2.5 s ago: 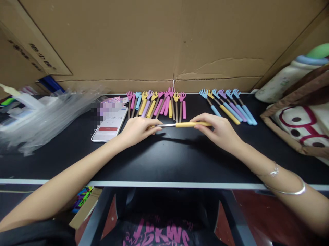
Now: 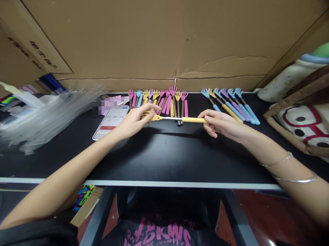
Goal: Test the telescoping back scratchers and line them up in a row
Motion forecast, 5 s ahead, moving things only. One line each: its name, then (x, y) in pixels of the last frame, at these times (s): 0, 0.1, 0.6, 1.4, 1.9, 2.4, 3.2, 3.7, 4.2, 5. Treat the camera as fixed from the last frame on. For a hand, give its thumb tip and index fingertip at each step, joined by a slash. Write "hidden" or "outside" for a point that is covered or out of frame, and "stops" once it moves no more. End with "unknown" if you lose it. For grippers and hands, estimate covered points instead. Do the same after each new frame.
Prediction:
left hand: (156, 114)/(161, 112) (156, 116)/(161, 114) (158, 117)/(159, 116) (161, 122)/(158, 122) (162, 122)/(159, 121) (163, 123)/(160, 122) (158, 112)/(154, 114) (157, 114)/(153, 114) (158, 118)/(154, 117) (161, 118)/(153, 118)
right hand: (202, 117)/(200, 119) (203, 117)/(199, 119) (203, 116)/(200, 119) (196, 123)/(198, 123) (197, 123)/(198, 124) (196, 123)/(197, 124) (202, 116)/(203, 119) (206, 113)/(210, 119) (202, 117)/(207, 124) (201, 122)/(200, 123)

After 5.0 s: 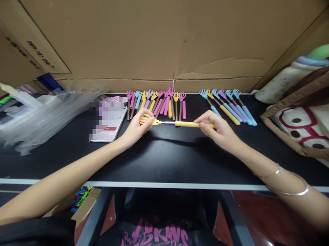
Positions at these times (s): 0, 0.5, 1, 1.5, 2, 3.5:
yellow telescoping back scratcher: (176, 124) (176, 124) (177, 125) (178, 123) (178, 123) (180, 134)
left hand: (159, 118)/(151, 119) (157, 119)/(152, 119) (158, 119)/(154, 119) (160, 121)/(157, 119) (159, 127)/(157, 120) (153, 138)/(155, 129)
right hand: (198, 123)/(197, 124) (196, 123)/(197, 123) (196, 121)/(195, 125) (195, 122)/(196, 123) (192, 129)/(197, 126) (201, 136)/(203, 133)

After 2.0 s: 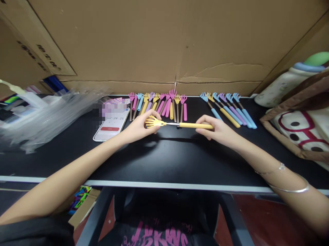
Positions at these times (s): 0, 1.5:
yellow telescoping back scratcher: (179, 125) (181, 135)
left hand: (161, 128)/(159, 121) (155, 139)/(156, 130)
right hand: (193, 130)/(197, 128) (201, 138)/(203, 135)

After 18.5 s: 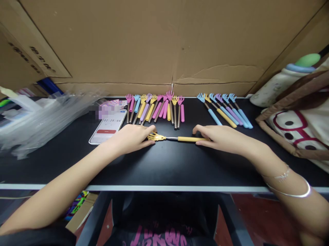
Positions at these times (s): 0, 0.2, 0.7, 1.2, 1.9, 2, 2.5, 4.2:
yellow telescoping back scratcher: (179, 139) (179, 139) (179, 139) (179, 138) (182, 149) (183, 150) (181, 141) (177, 115)
left hand: (153, 140)/(152, 134) (153, 140)/(152, 134) (155, 142)/(153, 132) (166, 141)/(166, 135) (172, 146)/(166, 148) (173, 149)/(166, 150) (168, 138)/(157, 140) unknown
right hand: (197, 141)/(196, 136) (197, 142)/(196, 137) (198, 142)/(195, 136) (190, 139)/(188, 131) (180, 146)/(182, 147) (180, 147)/(184, 150) (188, 140)/(195, 142) (257, 118)/(259, 115)

